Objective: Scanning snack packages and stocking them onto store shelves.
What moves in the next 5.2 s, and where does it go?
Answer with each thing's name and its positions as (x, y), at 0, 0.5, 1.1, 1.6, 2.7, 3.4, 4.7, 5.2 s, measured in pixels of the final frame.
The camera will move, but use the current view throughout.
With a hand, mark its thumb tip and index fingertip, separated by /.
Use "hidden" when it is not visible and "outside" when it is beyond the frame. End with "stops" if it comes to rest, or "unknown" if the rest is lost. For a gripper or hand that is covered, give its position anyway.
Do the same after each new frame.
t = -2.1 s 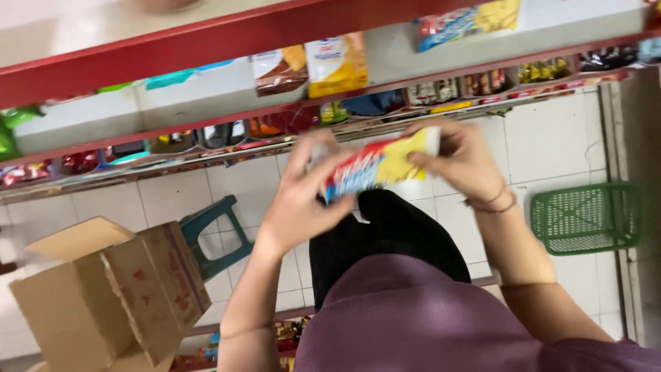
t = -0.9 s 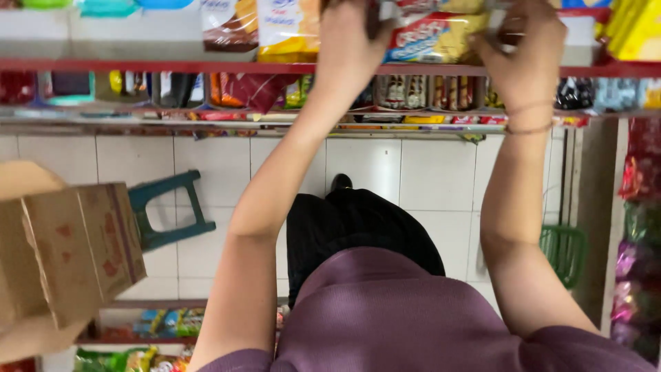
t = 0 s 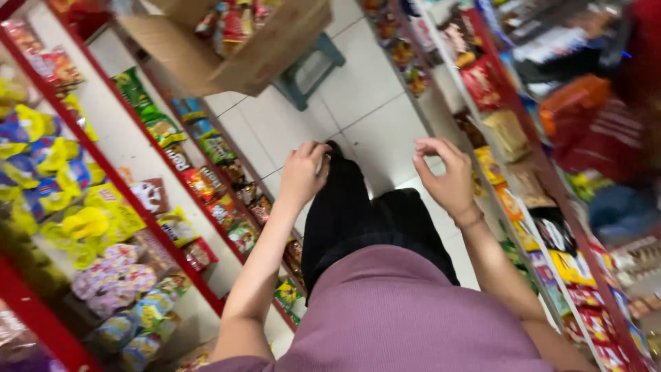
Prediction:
Crispy Crackers packet: hidden hidden hidden (250, 35) (505, 201) (572, 248) (564, 261) (583, 268)
black barcode scanner: outside outside outside outside outside (607, 105) (610, 145) (543, 85)
left hand: (326, 161)/(328, 149) (258, 66)/(252, 49) (294, 50)/(281, 42) (254, 48)/(255, 50) (519, 129)/(519, 126) (564, 100)/(577, 69) (578, 162)/(587, 137) (559, 103)/(579, 83)
right hand: (417, 156)/(418, 142) (369, 61)/(371, 55) (305, 48)/(310, 40) (269, 41)/(271, 36) (511, 222)/(504, 210) (568, 271)/(566, 257) (557, 279)/(559, 268) (583, 291)/(584, 279)

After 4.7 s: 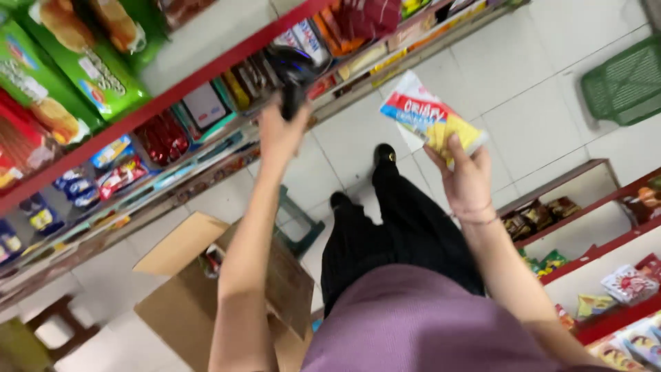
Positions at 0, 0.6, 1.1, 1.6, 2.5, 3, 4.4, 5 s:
Crispy Crackers packet: (432, 119) (455, 83) outside outside outside hidden hidden hidden
black barcode scanner: (292, 74) (269, 71) (227, 124) (227, 124) (227, 124) hidden hidden hidden
left hand: (309, 105)/(287, 91) (282, 65)/(263, 49) outside outside outside (307, 254)/(297, 243) (248, 236)/(236, 235) (234, 243)/(236, 252)
right hand: (451, 135)/(444, 120) (487, 90)/(478, 76) outside unknown

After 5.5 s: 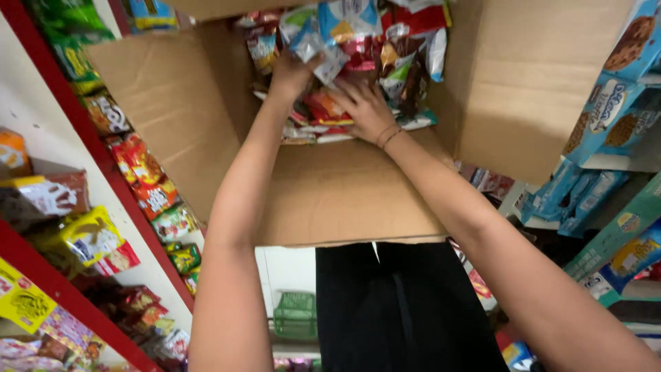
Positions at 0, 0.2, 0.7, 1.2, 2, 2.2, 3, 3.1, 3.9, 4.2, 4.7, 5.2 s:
Crispy Crackers packet: hidden hidden hidden hidden hidden hidden (404, 66) (412, 67) (461, 209) (472, 242) (489, 335) outside
Crispy Crackers packet: hidden hidden hidden hidden hidden hidden hidden hidden (403, 227) (461, 306) (463, 357) outside
red Better biscuit packets: (330, 105) (334, 106) (378, 95) (398, 66) (379, 71) (369, 73) (388, 37) (388, 37) hidden hidden hidden hidden
blue and silver snack packet: (320, 56) (328, 58) (329, 84) (334, 96) (334, 96) (334, 96) (334, 96) (334, 96) hidden hidden hidden hidden
left hand: (324, 58)/(313, 45) (322, 55)/(309, 63) (322, 89)/(320, 71) (320, 98)/(287, 73) (317, 97)/(315, 91) (315, 98)/(318, 100) (285, 96)/(275, 84) (292, 112)/(285, 97) (371, 285)/(380, 217) (459, 350)/(471, 310) outside/(478, 360) (512, 281)/(514, 257)
right hand: (351, 127)/(331, 90) (357, 126)/(339, 91) (389, 116)/(384, 78) (405, 86)/(412, 45) (411, 70)/(427, 15) (385, 86)/(378, 42) (410, 84)/(417, 74) (418, 87)/(423, 75) (476, 235)/(475, 212) (456, 283)/(474, 258) outside/(487, 342) outside

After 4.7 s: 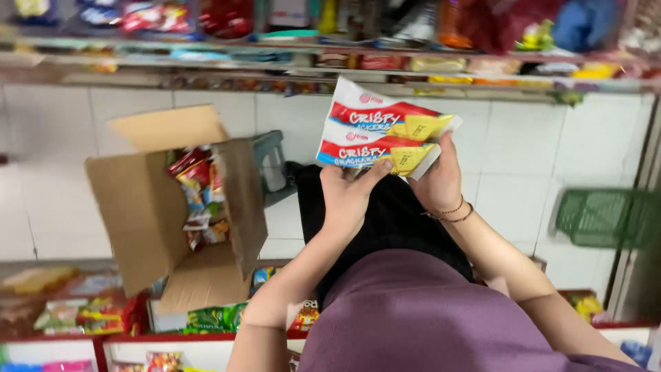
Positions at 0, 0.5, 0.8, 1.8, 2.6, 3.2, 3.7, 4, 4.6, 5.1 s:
Crispy Crackers packet: (387, 117) (572, 89) (619, 75) (625, 71) (601, 78) (582, 83) (565, 81) (563, 78) stops
Crispy Crackers packet: (374, 155) (544, 117) (581, 101) (590, 92) (575, 107) (550, 120) (529, 116) (523, 120) (518, 118) (538, 129)
black barcode scanner: (374, 19) (374, 19) outside (525, 176) (492, 90) (513, 66) (508, 158) (543, 168) (536, 168) (527, 138)
left hand: (388, 164)/(376, 146) (436, 30)/(415, 20) outside (547, 205)/(528, 162) (521, 143)/(501, 122) (533, 122)/(512, 93) (509, 193)/(496, 165) (542, 204)/(525, 166) (537, 203)/(515, 168) (522, 178)/(502, 154)
right hand: (440, 130)/(408, 115) (579, 121)/(574, 98) (636, 107)/(611, 90) (640, 100)/(612, 86) (619, 107)/(599, 91) (602, 105)/(583, 90) (598, 103)/(577, 90) stops

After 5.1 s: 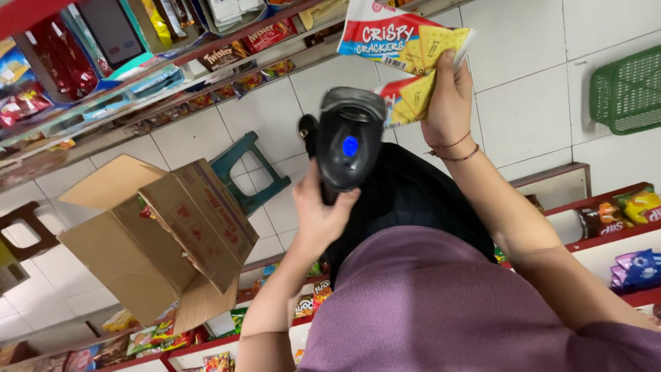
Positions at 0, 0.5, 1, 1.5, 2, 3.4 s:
Crispy Crackers packet: (404, 40) (404, 44) (405, 37) (445, 51) (465, 59) outside
Crispy Crackers packet: (405, 101) (406, 142) (408, 141) (427, 129) (433, 127) outside
black barcode scanner: (349, 142) (357, 144) (360, 141) (302, 28) hidden (217, 33)
left hand: (355, 184)/(337, 162) (355, 187)/(344, 162) (358, 182)/(344, 152) (309, 52)/(280, 23) (317, 35)/(300, 13) outside
right hand: (451, 53)/(429, 45) (461, 52)/(438, 27) (468, 45)/(444, 15) (491, 66)/(472, 48) (504, 87)/(485, 73) outside

